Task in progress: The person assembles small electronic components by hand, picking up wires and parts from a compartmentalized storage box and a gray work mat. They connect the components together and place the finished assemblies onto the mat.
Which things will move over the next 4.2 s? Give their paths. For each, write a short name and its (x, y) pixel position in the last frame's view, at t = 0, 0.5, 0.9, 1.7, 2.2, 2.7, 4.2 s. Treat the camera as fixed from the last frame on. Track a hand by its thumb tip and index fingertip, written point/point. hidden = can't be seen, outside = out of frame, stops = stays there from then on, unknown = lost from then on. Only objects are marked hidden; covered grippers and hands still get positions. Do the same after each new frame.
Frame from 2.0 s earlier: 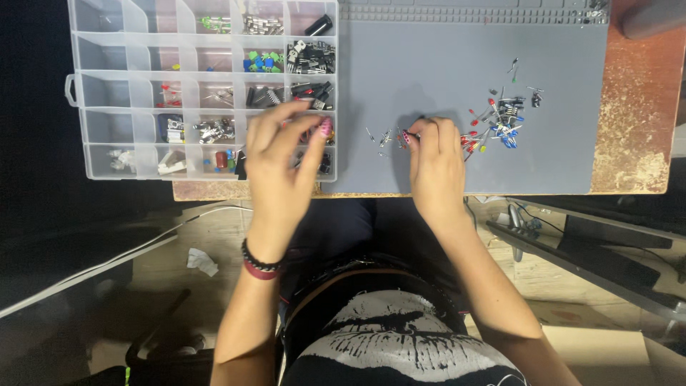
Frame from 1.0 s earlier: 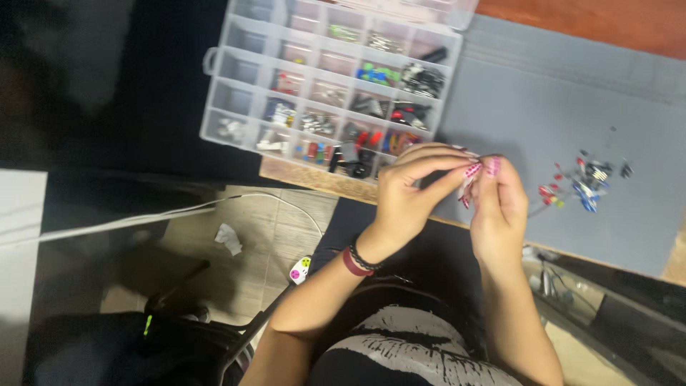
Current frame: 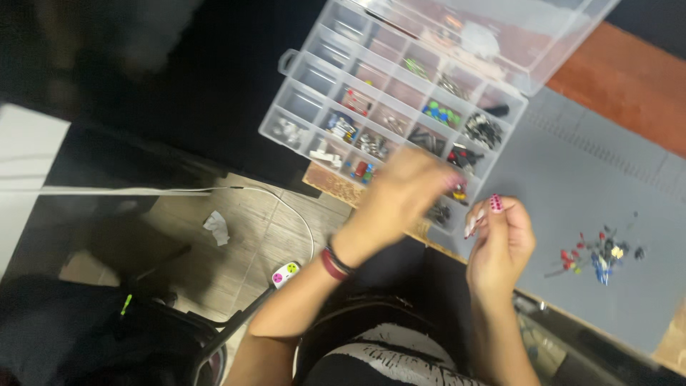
left hand: (445, 181)/(454, 177) (391, 119)/(407, 114) (461, 160)/(457, 157) (504, 219)/(510, 216) (521, 240)/(535, 216) (497, 239)/(502, 222) (376, 161)/(377, 153)
right hand: (498, 201)/(481, 213) (553, 235)/(545, 246) (525, 240)/(540, 237) (516, 238)/(527, 240) (530, 249)/(556, 249) (508, 243)/(537, 249) (508, 236)/(526, 232)

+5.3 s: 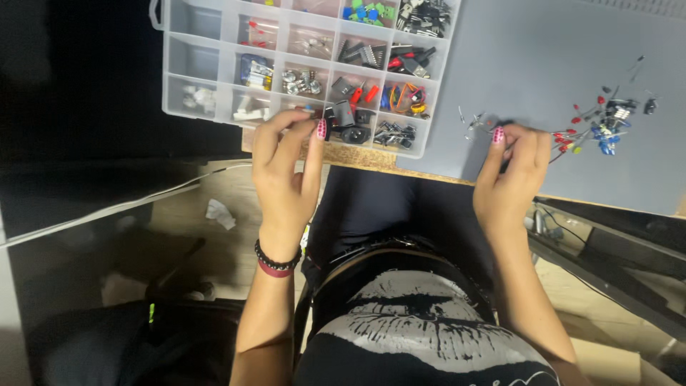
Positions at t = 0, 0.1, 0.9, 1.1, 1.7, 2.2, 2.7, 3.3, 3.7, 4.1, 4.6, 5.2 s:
small clear LED: hidden hidden (519, 113) (487, 126) (450, 107) (413, 105) (378, 107) (370, 101) (328, 70) (310, 35) hidden hidden
left hand: (322, 131)/(321, 127) (340, 139)/(341, 136) (470, 148)/(477, 119) (476, 138)/(489, 109) (429, 128)/(438, 116) (391, 120)/(394, 110) (365, 126)/(366, 119) (354, 121)/(351, 117) (328, 82)/(328, 81) (301, 43)/(308, 30) (450, 113)/(456, 102) (457, 123)/(466, 116)
right hand: (497, 133)/(500, 139) (489, 136)/(499, 141) (527, 117)/(539, 115) (500, 124)/(547, 97) (444, 109)/(464, 75) (425, 116)/(412, 124) (390, 106)/(389, 137) (385, 108)/(384, 135) (391, 83)/(379, 123) (512, 103)/(503, 137) (477, 156)/(499, 142) (471, 152)/(480, 155)

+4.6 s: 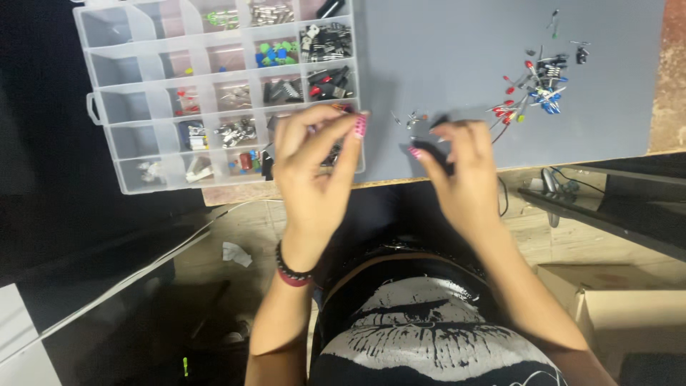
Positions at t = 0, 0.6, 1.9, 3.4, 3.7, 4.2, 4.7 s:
small clear LED: (413, 139) (410, 144) (359, 130) hidden hidden hidden hidden
left hand: (354, 130)/(357, 118) (369, 135)/(374, 127) (353, 146)/(359, 150) (227, 94)/(224, 90) (282, 118)/(280, 112) (324, 131)/(327, 124) (345, 140)/(348, 133)
right hand: (420, 150)/(435, 133) (415, 147)/(423, 149) (371, 129)/(368, 137) (434, 122)/(447, 109) (426, 131)/(440, 117) (425, 132)/(436, 131) (420, 133)/(430, 124)

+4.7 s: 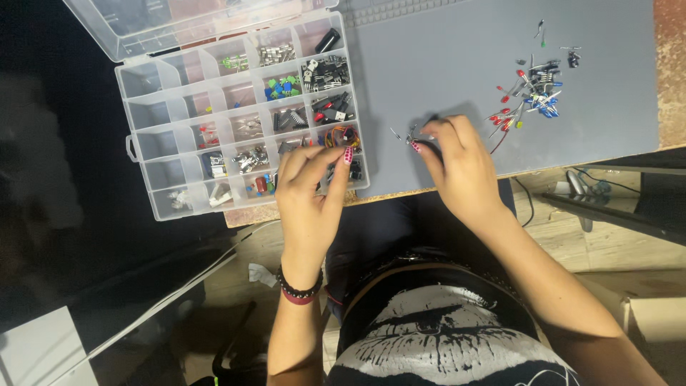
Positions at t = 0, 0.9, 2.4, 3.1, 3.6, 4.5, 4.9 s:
small clear LED: hidden (429, 129) (360, 158) (317, 215) (335, 256) (314, 223) (318, 214)
left hand: (342, 158)/(344, 151) (352, 156)/(354, 152) (352, 173)/(345, 162) (291, 236)/(295, 230) (304, 268)/(315, 263) (294, 229)/(307, 223) (306, 222)/(314, 217)
right hand: (419, 146)/(427, 136) (435, 133)/(439, 131) (370, 162)/(376, 155) (330, 207)/(338, 219) (333, 235)/(352, 250) (320, 212)/(341, 230) (318, 205)/(336, 227)

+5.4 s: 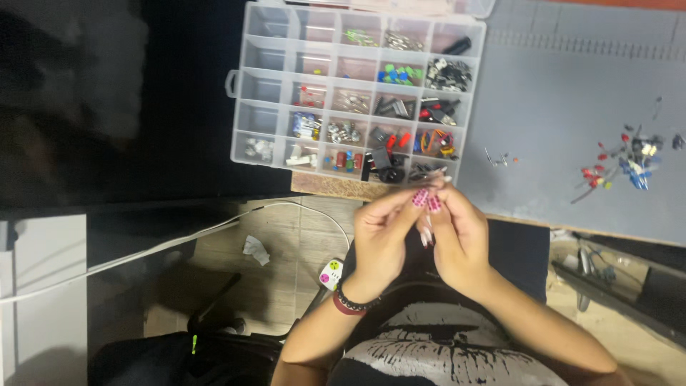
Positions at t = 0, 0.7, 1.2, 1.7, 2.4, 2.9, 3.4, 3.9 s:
small clear LED: (429, 191) (419, 208) (388, 191) (348, 102) hidden hidden hidden hidden
small black component with wire leads: hidden hidden hidden hidden hidden (648, 149) outside (563, 172)
left hand: (426, 194)/(433, 183) (401, 219)/(410, 211) (374, 196)/(379, 192) (319, 188)/(318, 185) (518, 227)/(520, 226) (576, 218)/(581, 218) (581, 210)/(585, 204) (560, 191)/(570, 172)
right hand: (435, 200)/(414, 206) (414, 204)/(417, 218) (391, 191)/(404, 207) (356, 105)/(360, 101) (627, 170)/(643, 164) (645, 156)/(666, 152) outside (551, 180)/(531, 186)

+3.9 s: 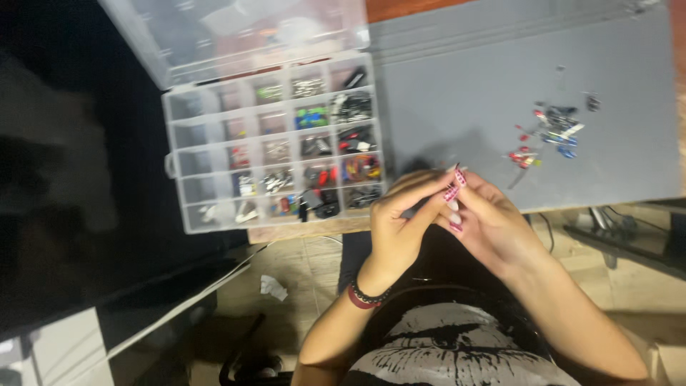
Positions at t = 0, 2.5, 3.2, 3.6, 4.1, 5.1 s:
small black component with wire leads: hidden hidden hidden (574, 122) (567, 113) (414, 192)
left hand: (450, 194)/(451, 174) (287, 214)/(284, 211) (478, 198)/(482, 192) (475, 200)/(480, 195) (463, 217)/(464, 210) (415, 223)/(416, 207)
right hand: (456, 178)/(442, 187) (645, 129)/(645, 126) (567, 131)/(584, 123) (576, 131)/(587, 125) (578, 120)/(581, 117) (411, 200)/(404, 220)

